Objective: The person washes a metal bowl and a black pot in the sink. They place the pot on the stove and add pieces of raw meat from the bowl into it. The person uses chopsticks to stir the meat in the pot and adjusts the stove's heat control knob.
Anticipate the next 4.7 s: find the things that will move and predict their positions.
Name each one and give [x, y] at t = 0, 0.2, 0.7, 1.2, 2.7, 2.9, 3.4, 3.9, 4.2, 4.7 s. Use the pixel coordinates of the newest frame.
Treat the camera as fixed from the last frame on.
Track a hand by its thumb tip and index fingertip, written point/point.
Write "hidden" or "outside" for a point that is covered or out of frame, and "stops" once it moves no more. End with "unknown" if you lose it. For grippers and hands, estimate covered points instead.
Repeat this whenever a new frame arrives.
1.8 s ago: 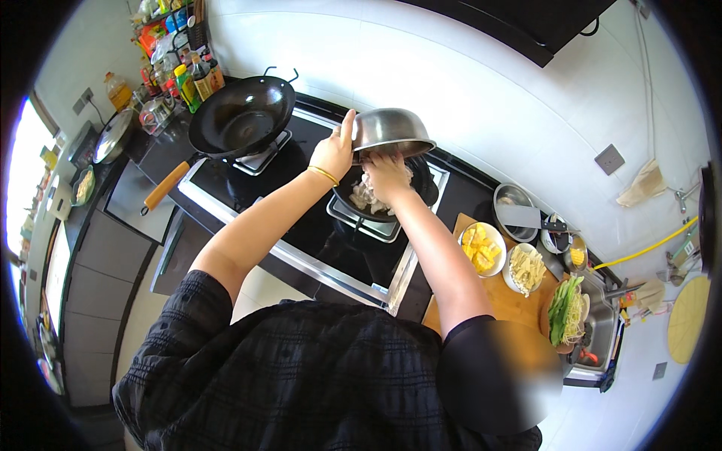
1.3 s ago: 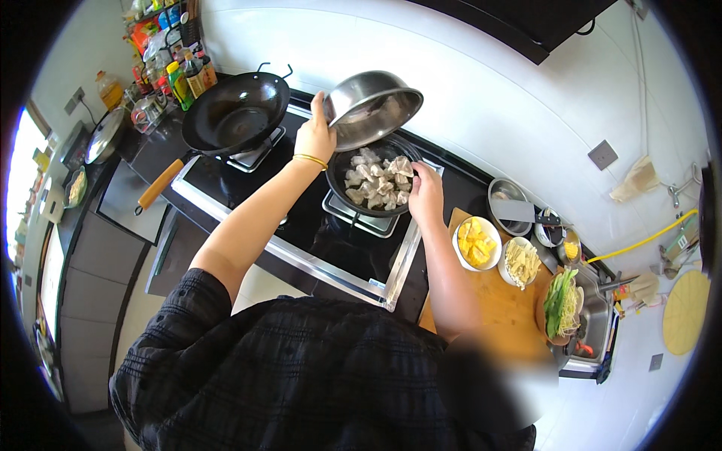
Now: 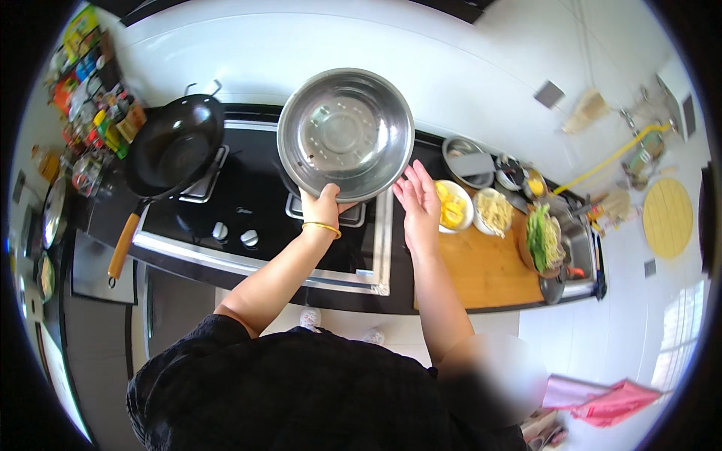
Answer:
large stainless steel bowl: [345, 134] [416, 173] [564, 334] [534, 419] [539, 426] [560, 390] [578, 304] [557, 258] [540, 264] [583, 266]
black pot lid: [552, 289] [552, 289] [552, 289] [552, 289] [552, 289] [552, 289] [552, 289] [544, 276] [542, 277] [564, 262]
left hand: [334, 186]/[320, 169] [398, 220]/[386, 200] [540, 350]/[543, 333] [529, 403]/[536, 397] [536, 428]/[531, 411] [557, 394]/[549, 378] [574, 307]/[566, 294] [558, 281]/[560, 261] [556, 278]/[556, 262] [577, 258]/[574, 253]
right hand: [409, 182]/[416, 163] [502, 231]/[511, 209] [562, 349]/[565, 346] [541, 402]/[541, 400] [522, 446]/[524, 443] [546, 414]/[547, 411] [583, 327]/[582, 324] [569, 266]/[568, 263] [554, 268]/[552, 267] [573, 263]/[566, 260]

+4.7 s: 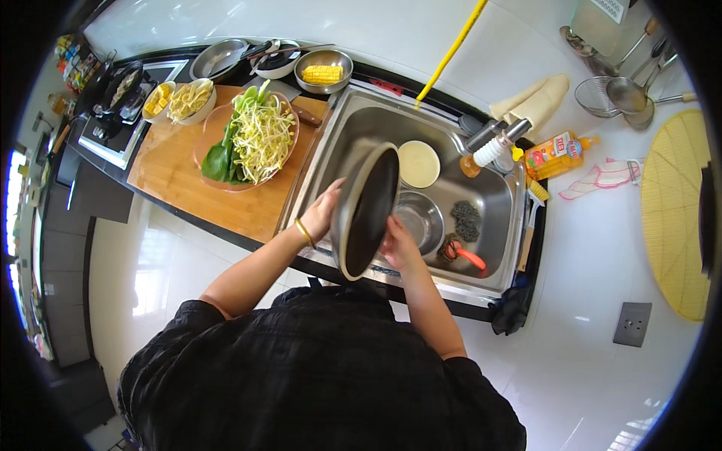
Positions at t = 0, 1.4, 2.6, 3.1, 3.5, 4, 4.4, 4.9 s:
black pot lid: [365, 211] [428, 201] [396, 204] [401, 205] [416, 214] [412, 208] [415, 195] [391, 209]
left hand: [343, 195]/[356, 188] [406, 216]/[395, 184] [367, 220]/[361, 190] [373, 221]/[370, 206] [389, 233]/[397, 226] [391, 222]/[399, 226] [385, 226]/[390, 217] [361, 225]/[375, 222]
right hand: [391, 220]/[383, 212] [420, 180]/[435, 160] [479, 165]/[484, 161] [479, 170]/[475, 167] [436, 224]/[435, 211] [431, 214]/[438, 201] [424, 209]/[445, 178] [406, 212]/[430, 184]

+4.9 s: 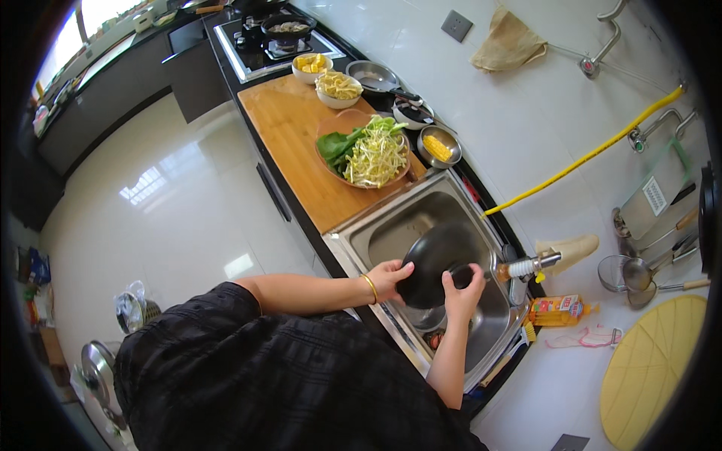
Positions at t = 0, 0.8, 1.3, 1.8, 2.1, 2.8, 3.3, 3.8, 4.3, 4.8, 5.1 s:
black pot lid: [440, 266] [456, 253] [452, 163] [379, 71] stops
white bowl of corn pieces: [311, 67] [311, 67] [311, 67] [311, 67] [311, 67] [311, 67] [311, 67] [311, 72] [299, 80] stops
left hand: [411, 265]/[418, 270] [349, 163]/[364, 169] [325, 110]/[333, 115] [293, 82]/[299, 88] [292, 86]/[295, 93] [301, 94]/[303, 101] [301, 90]/[303, 97] [300, 88]/[303, 87] [285, 94]/[290, 96] [269, 92]/[272, 101] [256, 94]/[260, 104]
right hand: [447, 276]/[473, 267] [474, 262]/[475, 263] [464, 172]/[483, 168] [384, 63]/[400, 59] [376, 66]/[388, 59] [377, 72]/[385, 63] [376, 74]/[388, 63] [360, 69]/[369, 66] [311, 100]/[313, 101] [300, 129]/[306, 128] [294, 130]/[310, 124]

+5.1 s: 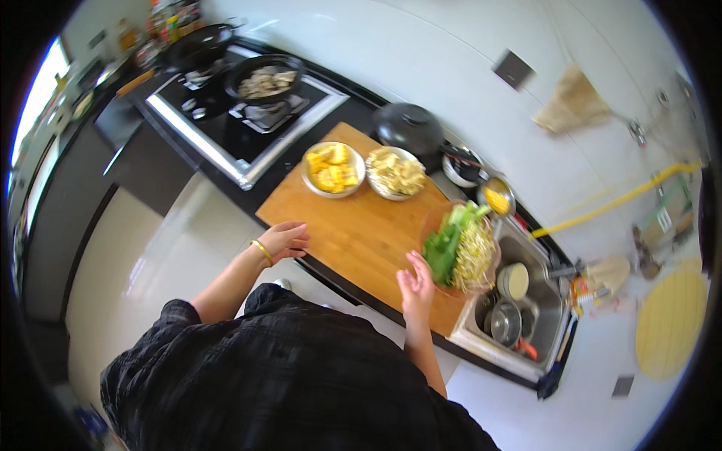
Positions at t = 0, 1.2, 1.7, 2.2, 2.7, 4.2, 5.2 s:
gray cabinet door: [118, 122] [118, 122] [118, 122] [118, 122] [114, 120] [142, 111] hidden
gray cabinet door: [150, 171] [150, 171] [150, 171] [152, 162] [149, 163] [146, 117] hidden
left hand: [304, 225]/[305, 227] [94, 254]/[101, 253] [72, 208]/[77, 210] [72, 184]/[76, 187] [98, 133]/[98, 134] [136, 111]/[141, 106] [125, 62]/[127, 63]
right hand: [401, 274]/[412, 257] [135, 209]/[137, 209] [139, 160]/[144, 163] [156, 153]/[153, 158] [147, 158]/[149, 162] [137, 112]/[143, 110] outside

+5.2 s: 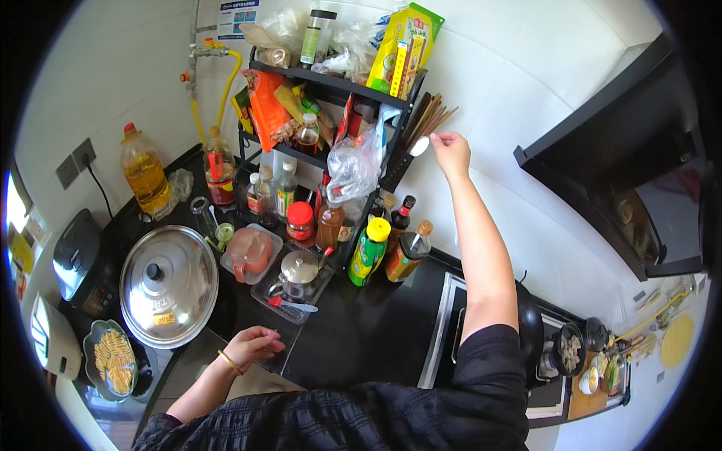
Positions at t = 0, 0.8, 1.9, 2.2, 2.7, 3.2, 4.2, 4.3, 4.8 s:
pair of long wooden chopsticks: hidden [432, 113] [483, 445] outside outside outside [587, 359] [586, 359] [595, 363]
left hand: [270, 338]/[276, 337] [351, 272]/[357, 267] [412, 414]/[421, 419] outside outside outside [546, 414]/[545, 414] [546, 413]/[545, 412] [550, 398]/[549, 397]
right hand: [432, 136]/[440, 139] [438, 100]/[441, 103] outside/[531, 450] outside outside outside [588, 361]/[588, 357] [587, 361]/[587, 357] [598, 361]/[595, 358]

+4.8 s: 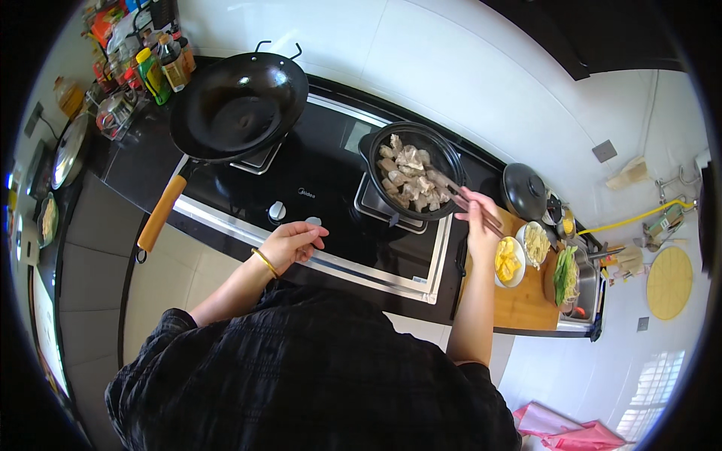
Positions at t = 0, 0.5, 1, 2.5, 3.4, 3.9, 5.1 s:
pair of long wooden chopsticks: [464, 203] [471, 200] [443, 198] [466, 206] [484, 214] [498, 291] outside
left hand: [315, 230]/[325, 232] [311, 223]/[321, 228] [310, 224]/[319, 228] [313, 231]/[322, 234] [310, 280]/[320, 281] [292, 315]/[301, 316] outside
right hand: [471, 201]/[465, 194] [484, 203]/[481, 196] [450, 199]/[448, 191] [482, 215]/[480, 208] [503, 224]/[497, 219] [510, 318]/[506, 308] outside

